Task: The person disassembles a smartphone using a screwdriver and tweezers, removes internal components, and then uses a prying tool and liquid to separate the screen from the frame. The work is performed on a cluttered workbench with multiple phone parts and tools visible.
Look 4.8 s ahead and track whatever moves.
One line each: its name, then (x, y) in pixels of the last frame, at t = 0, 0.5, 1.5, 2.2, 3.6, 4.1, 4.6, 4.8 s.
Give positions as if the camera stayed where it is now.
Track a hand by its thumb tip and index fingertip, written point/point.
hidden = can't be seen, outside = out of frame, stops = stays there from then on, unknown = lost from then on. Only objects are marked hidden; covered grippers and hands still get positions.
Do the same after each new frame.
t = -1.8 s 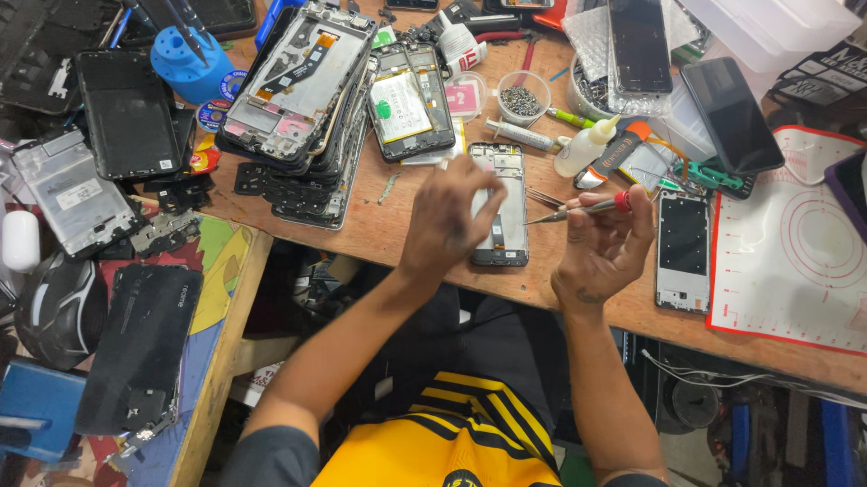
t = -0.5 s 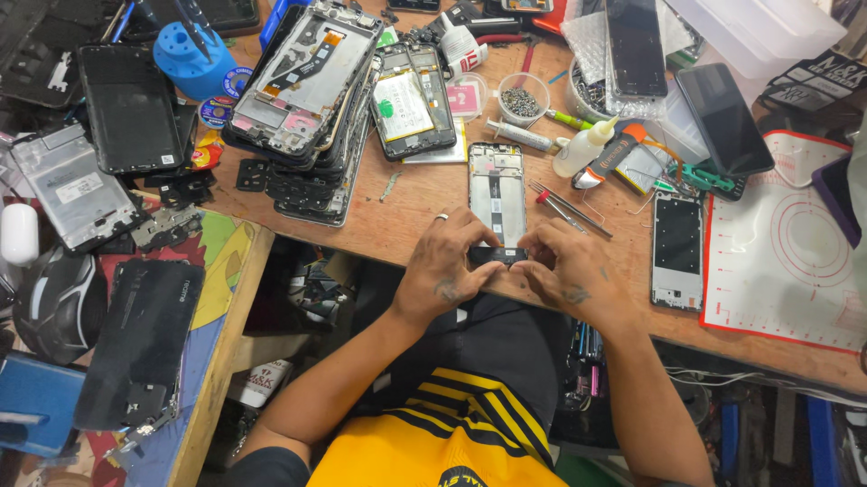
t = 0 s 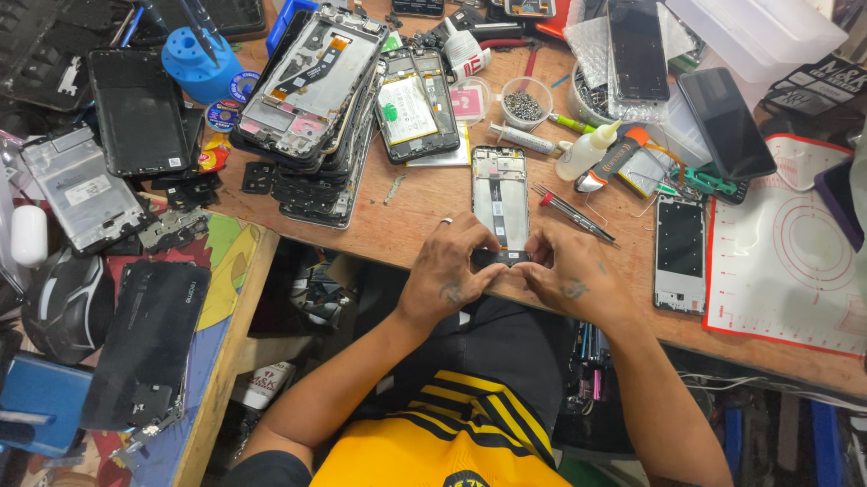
small black phone speaker module: (501, 257) (500, 258) (502, 258) (499, 259) (396, 200) (376, 201) stops
small pale strip of tape: (393, 189) (393, 189) (393, 189) (393, 189) (393, 189) (395, 190) (396, 191) (422, 188)
left hand: (502, 270)/(491, 249) (503, 271)/(493, 249) (505, 272)/(492, 249) (503, 270)/(494, 251) (384, 250)/(376, 243) (382, 241)/(374, 225) (393, 236)/(388, 203) (393, 234)/(387, 204)
right hand: (513, 268)/(534, 255) (514, 271)/(536, 260) (512, 283)/(542, 255) (518, 277)/(533, 255) (407, 231)/(403, 217) (408, 228)/(407, 197) (412, 187)/(411, 186) (429, 193)/(436, 187)

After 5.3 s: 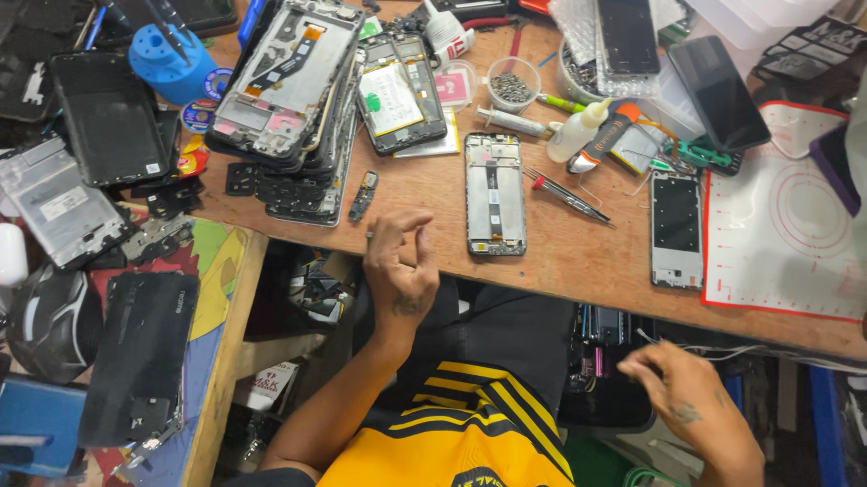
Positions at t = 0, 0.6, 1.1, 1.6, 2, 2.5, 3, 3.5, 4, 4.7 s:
red-capped precision screwdriver: (566, 199) (566, 199) (566, 199) (566, 199) (566, 199) (566, 199) (560, 199) (574, 209) (552, 237) (549, 228)
left hand: (423, 232)/(427, 218) (495, 257)/(493, 236) (491, 254)/(489, 233) (492, 257)/(489, 232) (486, 255)/(486, 231) (485, 256)/(485, 230) (494, 258)/(487, 247) stops
right hand: (630, 367)/(631, 361) (576, 325)/(583, 309) (515, 239)/(521, 221) (514, 232)/(521, 224) (513, 243)/(519, 226) (498, 259)/(503, 223) (558, 206)/(564, 195) (557, 222)/(592, 195) (539, 241)/(567, 213) (528, 237)/(559, 205)

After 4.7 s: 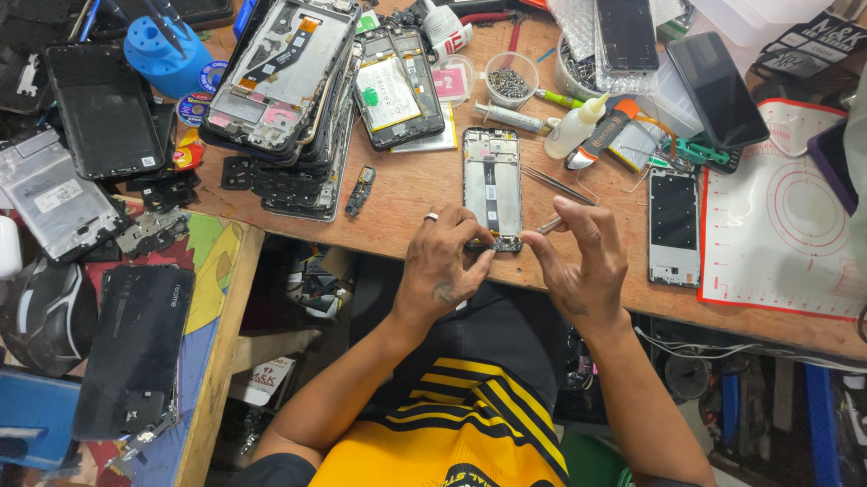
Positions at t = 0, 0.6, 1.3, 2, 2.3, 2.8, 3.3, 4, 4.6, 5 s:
red-capped precision screwdriver: (550, 226) (548, 223) (547, 233) (552, 229) (550, 226) (563, 222) (560, 222) (587, 200) (572, 195) (572, 195)
left hand: (491, 254)/(487, 245) (489, 252)/(484, 243) (491, 255)/(487, 245) (493, 254)/(486, 247) (492, 254)/(485, 247) (496, 260)/(490, 241) (498, 247)/(493, 239) (511, 68)/(507, 69) (483, 210)/(489, 199) (477, 223)/(479, 214)
right hand: (529, 235)/(561, 203) (536, 240)/(555, 199) (542, 229)/(553, 208) (531, 239)/(556, 205) (545, 230)/(563, 198) (563, 224)/(592, 186) (560, 223)/(598, 189) (567, 205)/(577, 182) (532, 218)/(538, 203) (494, 255)/(499, 229)

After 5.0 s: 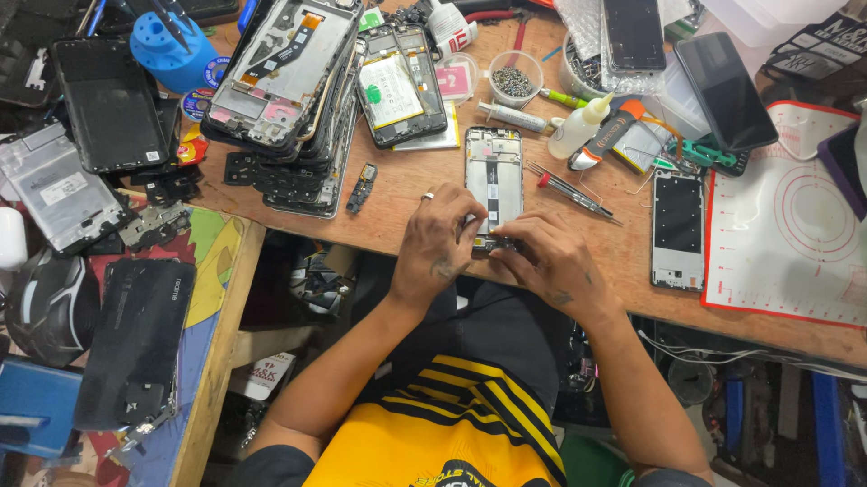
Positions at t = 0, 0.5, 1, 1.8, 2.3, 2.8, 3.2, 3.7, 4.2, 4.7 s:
right hand: (495, 255)/(500, 230) (496, 255)/(496, 236) (498, 271)/(489, 247) (498, 274)/(491, 255) (503, 271)/(492, 252) (505, 271)/(492, 250) (503, 272)/(489, 252) (504, 275)/(488, 248) (499, 272)/(487, 252) (571, 190)/(571, 179)

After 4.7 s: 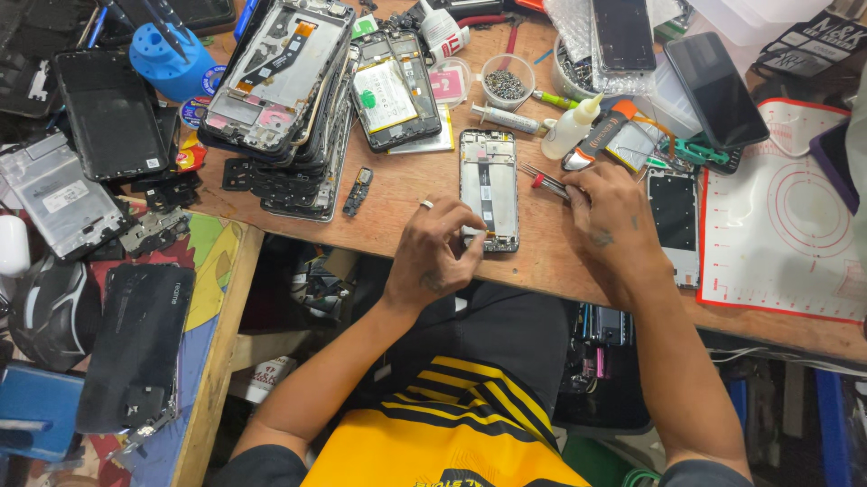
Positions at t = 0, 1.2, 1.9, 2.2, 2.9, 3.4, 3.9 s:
metal tweezers: (559, 184) (598, 243) (572, 237) (558, 233) (576, 227) (583, 229) (583, 222)
left hand: (480, 239)/(480, 231) (491, 255)/(478, 242) (492, 254)/(478, 241) (492, 255)/(480, 243) (506, 258)/(496, 237) (473, 238)/(468, 242) (429, 205)/(427, 198)
right hand: (568, 192)/(567, 181) (586, 249)/(587, 234) (544, 244)/(550, 234) (531, 241)/(539, 230) (539, 236)/(550, 226) (553, 233)/(561, 224) (551, 234)/(551, 219)

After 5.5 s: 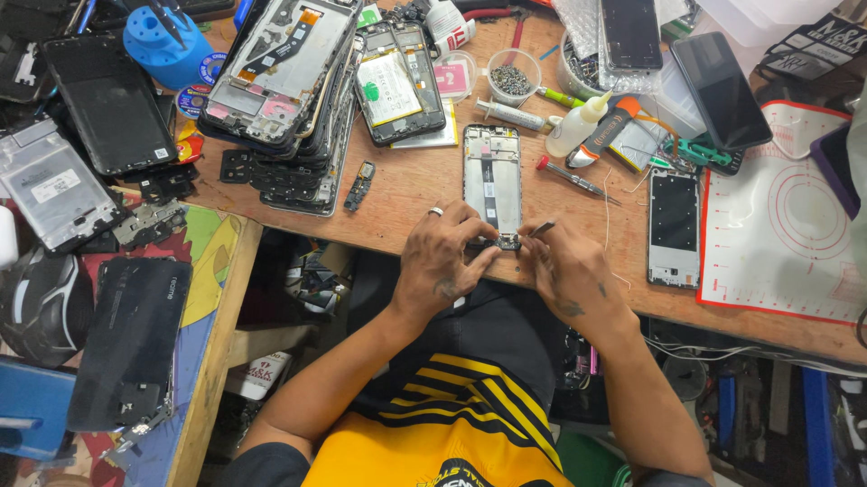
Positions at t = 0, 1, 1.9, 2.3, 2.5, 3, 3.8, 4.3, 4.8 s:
metal tweezers: (540, 231) (575, 230) (547, 226) (532, 232) (542, 233) (576, 215) (559, 231) (550, 186) (563, 205)
right hand: (527, 244)/(528, 230) (543, 239)/(544, 231) (529, 242)/(534, 228) (522, 249)/(526, 235) (531, 245)/(529, 231) (550, 230)/(548, 222) (539, 238)/(535, 230) (524, 207)/(524, 199) (544, 216)/(536, 216)

